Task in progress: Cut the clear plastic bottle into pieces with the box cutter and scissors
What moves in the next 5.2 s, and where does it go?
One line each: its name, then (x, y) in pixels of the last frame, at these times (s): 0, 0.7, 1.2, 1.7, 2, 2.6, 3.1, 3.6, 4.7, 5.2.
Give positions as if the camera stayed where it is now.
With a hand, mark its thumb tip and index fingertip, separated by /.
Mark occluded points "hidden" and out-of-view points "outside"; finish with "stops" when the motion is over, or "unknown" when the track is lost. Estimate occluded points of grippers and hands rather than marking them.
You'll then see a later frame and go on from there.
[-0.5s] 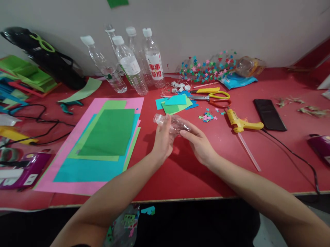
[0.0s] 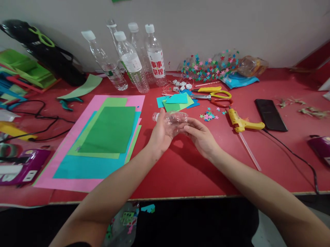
cut-off clear plastic bottle top: (171, 120) (171, 120) (181, 118) (179, 126) (181, 126) (178, 125) (179, 125) (169, 117) (178, 126) (168, 121)
left hand: (164, 107)/(179, 116) (161, 105)/(177, 115) (176, 128)/(177, 107) (184, 138)/(180, 115) (186, 135)/(179, 117) (185, 136)/(176, 116) (185, 134)/(174, 114) (164, 110)/(170, 113) (172, 117)/(183, 122) (160, 107)/(175, 120)
right hand: (185, 126)/(183, 121) (183, 131)/(185, 131) (194, 124)/(194, 124) (189, 128)/(187, 128) (191, 128)/(190, 134) (187, 132)/(188, 136) (188, 130)/(188, 136) (202, 114)/(198, 125) (188, 123)/(186, 129) (189, 128)/(186, 130)

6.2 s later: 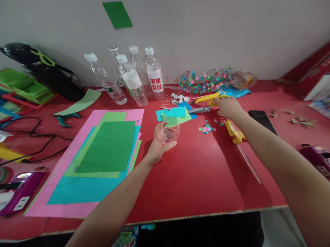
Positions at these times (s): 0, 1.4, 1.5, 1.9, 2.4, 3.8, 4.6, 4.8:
cut-off clear plastic bottle top: (169, 132) (175, 141) (175, 141) (175, 140) (175, 142) (169, 136) (166, 138) (166, 137)
scissors with yellow and orange handles: (209, 108) (205, 143) stops
left hand: (177, 142)/(167, 124) (181, 159)/(168, 127) (181, 160)/(169, 127) (182, 160)/(169, 126) (182, 161)/(171, 129) (168, 148)/(168, 128) (160, 143)/(167, 131) (161, 143)/(167, 131)
right hand: (220, 109)/(216, 104) (202, 148)/(209, 148) stops

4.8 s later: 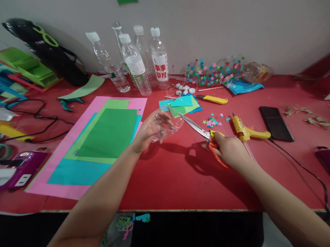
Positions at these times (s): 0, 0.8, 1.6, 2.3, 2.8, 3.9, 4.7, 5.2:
cut-off clear plastic bottle top: (167, 126) (172, 131) (171, 127) (172, 128) (170, 125) (172, 125) (170, 126) (168, 129)
left hand: (161, 130)/(169, 120) (165, 134)/(174, 124) (165, 119)/(169, 115) (177, 143)/(171, 119) (172, 141)/(165, 116) (173, 137)/(169, 114) (166, 134)/(172, 116) (156, 124)/(173, 118)

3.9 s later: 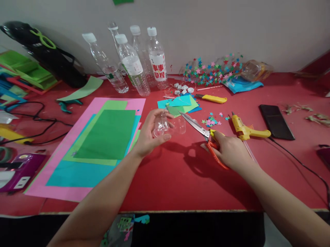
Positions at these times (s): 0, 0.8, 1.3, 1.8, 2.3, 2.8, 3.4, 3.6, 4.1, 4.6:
cut-off clear plastic bottle top: (169, 125) (167, 126) (166, 129) (166, 130) (170, 131) stops
left hand: (171, 138)/(167, 114) (164, 134)/(169, 116) (153, 124)/(171, 118) (150, 112)/(176, 125) (151, 123)/(174, 124) (150, 124)/(172, 124) (159, 130)/(166, 118) (157, 132)/(167, 119) (156, 132)/(167, 119) (155, 134)/(169, 120)

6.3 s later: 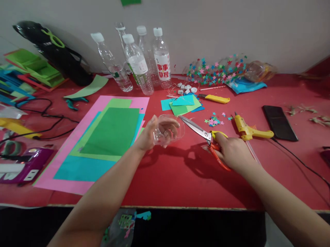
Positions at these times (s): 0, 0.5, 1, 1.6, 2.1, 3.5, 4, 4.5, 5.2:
cut-off clear plastic bottle top: (169, 130) (167, 131) (172, 124) (170, 121) (172, 120) (175, 128) stops
scissors with yellow and orange handles: (210, 137) (212, 134) (214, 132) (213, 132) (213, 132) (211, 134) stops
left hand: (150, 111)/(180, 126) (151, 110)/(179, 131) (168, 121)/(178, 119) (181, 129)/(167, 111) (184, 135)/(172, 106) (183, 144)/(179, 118) (182, 148)/(180, 119) (181, 149)/(180, 119) (178, 151)/(180, 120)

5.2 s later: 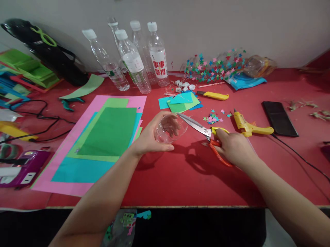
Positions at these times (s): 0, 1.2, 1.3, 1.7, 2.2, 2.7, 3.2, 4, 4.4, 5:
cut-off clear plastic bottle top: (171, 129) (164, 137) (165, 138) (165, 139) (169, 145) (167, 142) (167, 145) (164, 133) (167, 121) (168, 116)
left hand: (176, 151)/(177, 118) (155, 159)/(178, 129) (155, 159)/(178, 130) (153, 159)/(180, 133) (154, 164)/(183, 140) (153, 160)/(181, 141) (152, 162)/(182, 142) (152, 142)/(177, 123) (164, 121)/(172, 112) (172, 123)/(165, 105)
right hand: (208, 139)/(216, 140) (207, 143)/(215, 140) (207, 143)/(215, 140) (206, 144)/(215, 140) (208, 144)/(215, 141) (206, 145)/(212, 140) (204, 146)/(212, 143) (203, 140)/(214, 142) (206, 135)/(220, 139) (204, 134)/(217, 140)

